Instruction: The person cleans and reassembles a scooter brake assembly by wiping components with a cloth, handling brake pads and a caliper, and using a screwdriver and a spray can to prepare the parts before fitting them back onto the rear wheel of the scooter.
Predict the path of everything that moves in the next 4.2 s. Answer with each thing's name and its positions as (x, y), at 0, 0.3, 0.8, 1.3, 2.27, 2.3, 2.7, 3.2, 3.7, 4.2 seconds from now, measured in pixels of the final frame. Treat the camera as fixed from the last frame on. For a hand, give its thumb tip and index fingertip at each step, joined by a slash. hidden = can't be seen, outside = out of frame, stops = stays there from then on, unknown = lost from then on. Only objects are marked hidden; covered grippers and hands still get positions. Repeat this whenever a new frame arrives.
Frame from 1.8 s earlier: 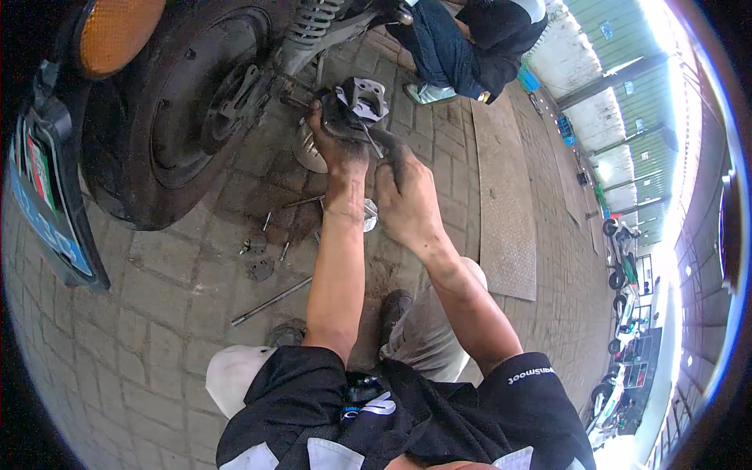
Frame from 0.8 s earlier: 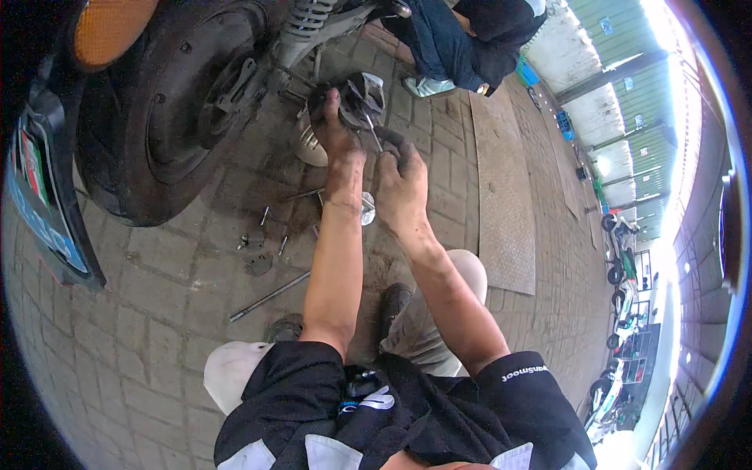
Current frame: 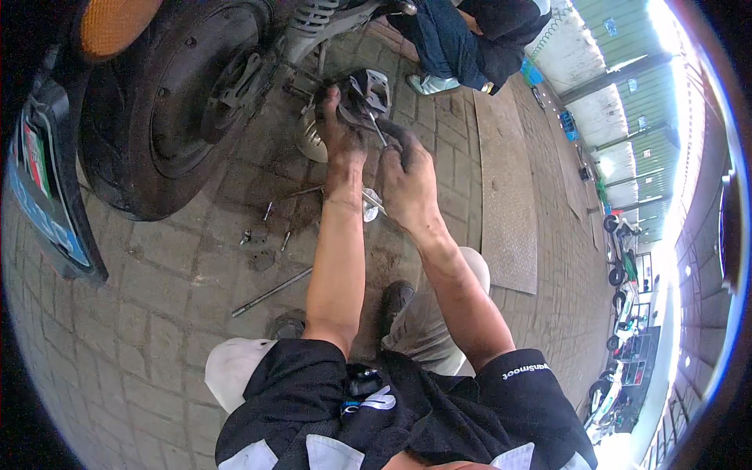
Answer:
black brake caliper: (361, 98) (358, 101) (344, 64) (348, 62) (357, 70) (358, 69) (358, 74) (357, 81) (350, 83) (344, 85)
long silver hex key: (382, 137) (384, 132) (433, 144) (446, 183) (426, 118) (426, 118) (395, 111) (393, 118) (388, 107) (431, 157)
left hand: (325, 88)/(348, 79) (327, 88)/(340, 81) (284, 68)/(318, 42) (293, 56)/(333, 33) (304, 57)/(335, 39) (306, 55)/(336, 38) (317, 59)/(340, 51) (319, 61)/(346, 57) (316, 66)/(336, 59) (306, 70)/(329, 59)
right hand: (392, 145)/(385, 121) (397, 145)/(389, 127) (454, 195)/(448, 165) (458, 208)/(453, 196) (446, 136)/(438, 111) (443, 133)/(433, 109) (411, 119)/(403, 99) (397, 132)/(399, 117) (395, 116)/(395, 104) (446, 187)/(439, 160)

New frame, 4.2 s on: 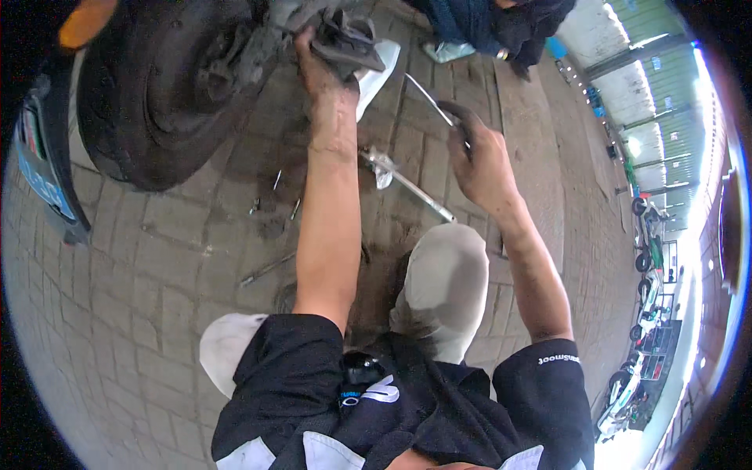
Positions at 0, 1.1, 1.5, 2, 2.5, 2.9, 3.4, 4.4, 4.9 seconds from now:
black brake caliper: (345, 45) (319, 91) (306, 100) (322, 102) (313, 101) (310, 99) (298, 100) stops
long silver hex key: (437, 108) (401, 239) stops
silver caliper pin: (295, 209) (303, 205) (343, 124) (361, 70) (365, 76) (360, 82) stops
left hand: (305, 32)/(330, 21) (302, 65)/(295, 68) (296, 69)/(294, 79) (295, 78)/(315, 77) (290, 73)/(311, 73) (291, 71)/(308, 71) (275, 68)/(296, 64) (274, 74)/(290, 72) (275, 76)/(296, 74)
right hand: (457, 142)/(449, 115) (297, 207)/(292, 205) (332, 137)/(328, 131) (369, 76)/(371, 69) (358, 85)/(364, 68) (370, 82)/(370, 68) (372, 75)/(372, 70) (370, 80)/(366, 75) (367, 91)/(363, 82)

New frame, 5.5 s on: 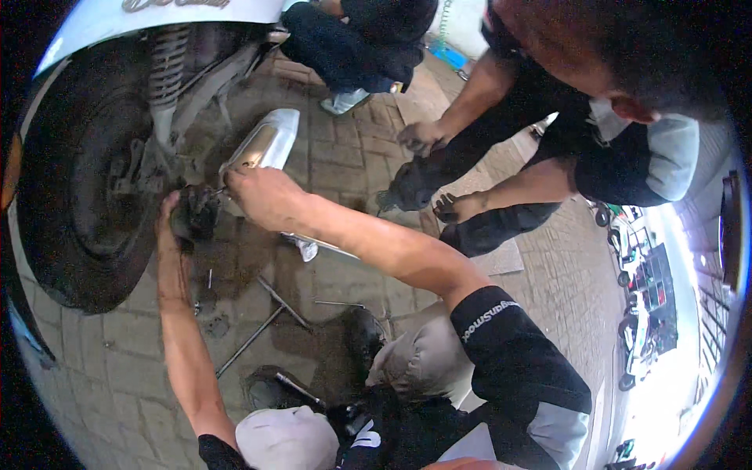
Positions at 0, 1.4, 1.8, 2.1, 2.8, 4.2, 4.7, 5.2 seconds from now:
black brake caliper: (197, 213) (175, 224) (178, 216) (177, 228) (190, 236) (186, 226) (187, 226) (192, 215)
silver caliper pin: (221, 190) hidden hidden (186, 209) hidden hidden hidden hidden
silver caliper pin: (210, 278) (210, 278) (210, 278) (210, 278) hidden (209, 204) (210, 207) (217, 207)
left hand: (172, 193)/(189, 187) (142, 207)/(171, 189) (141, 202)/(164, 185) (144, 208)/(168, 192) (156, 223)/(167, 211) (158, 203)/(182, 195) (160, 206)/(178, 193) (165, 197)/(181, 189)
right hand: (246, 196)/(242, 186) (192, 207)/(202, 193) (273, 213)/(271, 204) (290, 245)/(280, 235) (203, 272)/(195, 264) (228, 206)/(224, 189) (236, 208)/(231, 192) (255, 207)/(245, 190)

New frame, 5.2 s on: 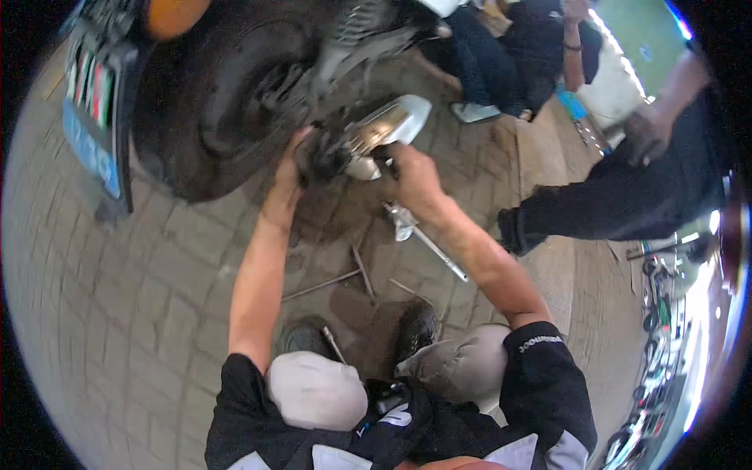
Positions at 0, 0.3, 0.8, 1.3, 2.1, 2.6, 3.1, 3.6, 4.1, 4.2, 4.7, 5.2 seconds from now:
black brake caliper: (323, 155) (320, 159) (318, 158) (307, 163) (311, 158) (293, 159) (293, 164) (270, 163) (271, 162) (299, 162) (320, 164) (317, 164)
long silver hex key: (410, 290) (410, 290) (410, 290) (410, 290) (410, 290) (410, 290) (410, 290) (402, 288) (400, 271) (410, 259) (381, 175) (368, 165)
silver caliper pin: hidden hidden hidden hidden hidden hidden (313, 156) (301, 153) (288, 150) (322, 152) hidden hidden
silver caliper pin: (367, 156) (352, 163) (365, 149) hidden hidden hidden (330, 165) (326, 161) (321, 157) (349, 155) hidden hidden
left hand: (304, 128)/(320, 128) (305, 128)/(320, 131) (298, 130)/(315, 128) (298, 142)/(311, 143) (297, 141)/(311, 138) (294, 134)/(310, 131) (268, 131)/(287, 131) (274, 134)/(296, 132) (282, 132)/(292, 132) (297, 127)/(300, 129) (317, 132)/(314, 133) (312, 135)/(310, 131)
right hand: (389, 172)/(386, 154) (382, 168)/(376, 153) (363, 164)/(364, 140) (359, 168)/(357, 146) (363, 176)/(363, 156) (341, 175)/(342, 164) (405, 238)/(408, 233) (420, 297)/(420, 296) (416, 294)/(418, 291) (419, 281)/(419, 277) (407, 193)/(403, 179) (408, 195)/(398, 176)

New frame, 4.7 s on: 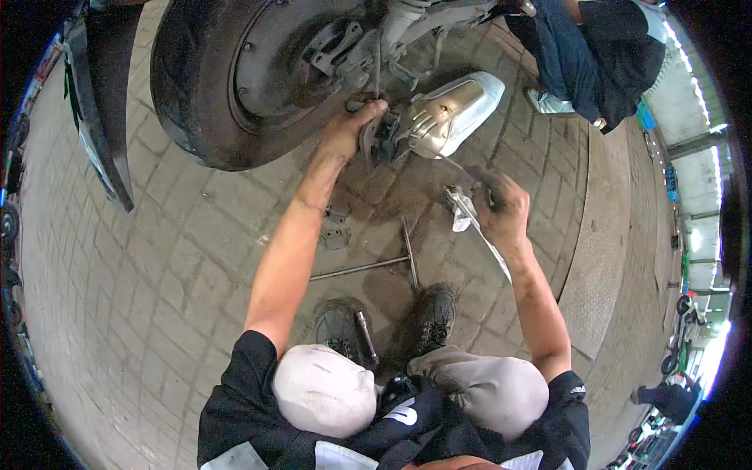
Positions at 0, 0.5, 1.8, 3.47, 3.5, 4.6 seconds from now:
long silver hex key: (452, 164) (440, 152) (430, 142) (464, 153) (465, 155) (450, 158)
silver caliper pin: hidden hidden (397, 152) (392, 135) (394, 135) (400, 145)
left hand: (382, 102)/(378, 102) (375, 105)/(374, 99) (380, 111)/(376, 102) (365, 110)/(365, 106) (367, 109)/(366, 104) (360, 105)/(369, 108)
right hand: (477, 189)/(476, 172) (478, 193)/(471, 169) (477, 184)/(461, 165) (503, 170)/(496, 168) (503, 163)/(494, 167) (475, 190)/(461, 164)

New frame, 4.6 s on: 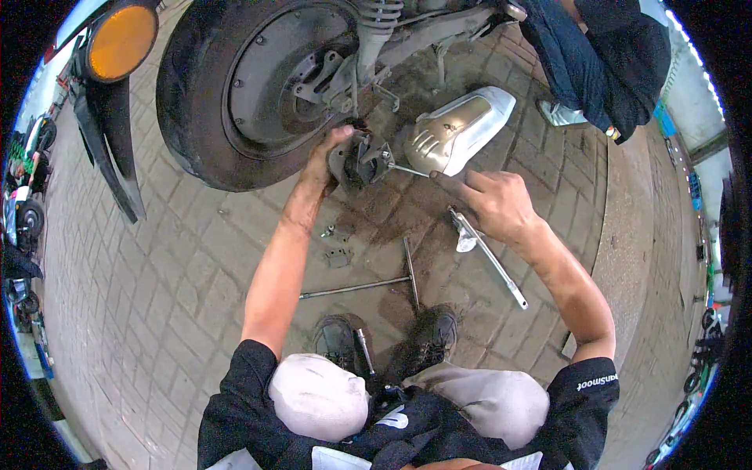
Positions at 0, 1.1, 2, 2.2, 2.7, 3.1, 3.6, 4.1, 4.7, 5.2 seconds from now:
black brake caliper: (358, 159) (374, 162) (362, 159) (361, 154) (339, 159) (360, 151) (359, 156) (364, 156) (358, 158) (357, 159)
long silver hex key: (425, 175) (428, 176) (446, 170) (445, 169) (425, 172) (450, 163) (492, 148) (414, 160) stops
left hand: (346, 128)/(360, 130) (363, 143)/(369, 138) (345, 120)/(363, 123) (344, 118)/(359, 121) (316, 124)/(342, 126) (333, 122)/(357, 124) (337, 119)/(360, 119) (346, 120)/(365, 123) (348, 121)/(365, 124) (348, 123)/(360, 122)
right hand: (464, 207)/(446, 180) (455, 192)/(444, 177) (507, 204)/(503, 178) (496, 199)/(488, 170) (491, 207)/(475, 180) (506, 166)/(482, 159) (531, 146)/(516, 136) (435, 169)/(420, 150) (430, 173)/(413, 158) (445, 169)/(437, 148)

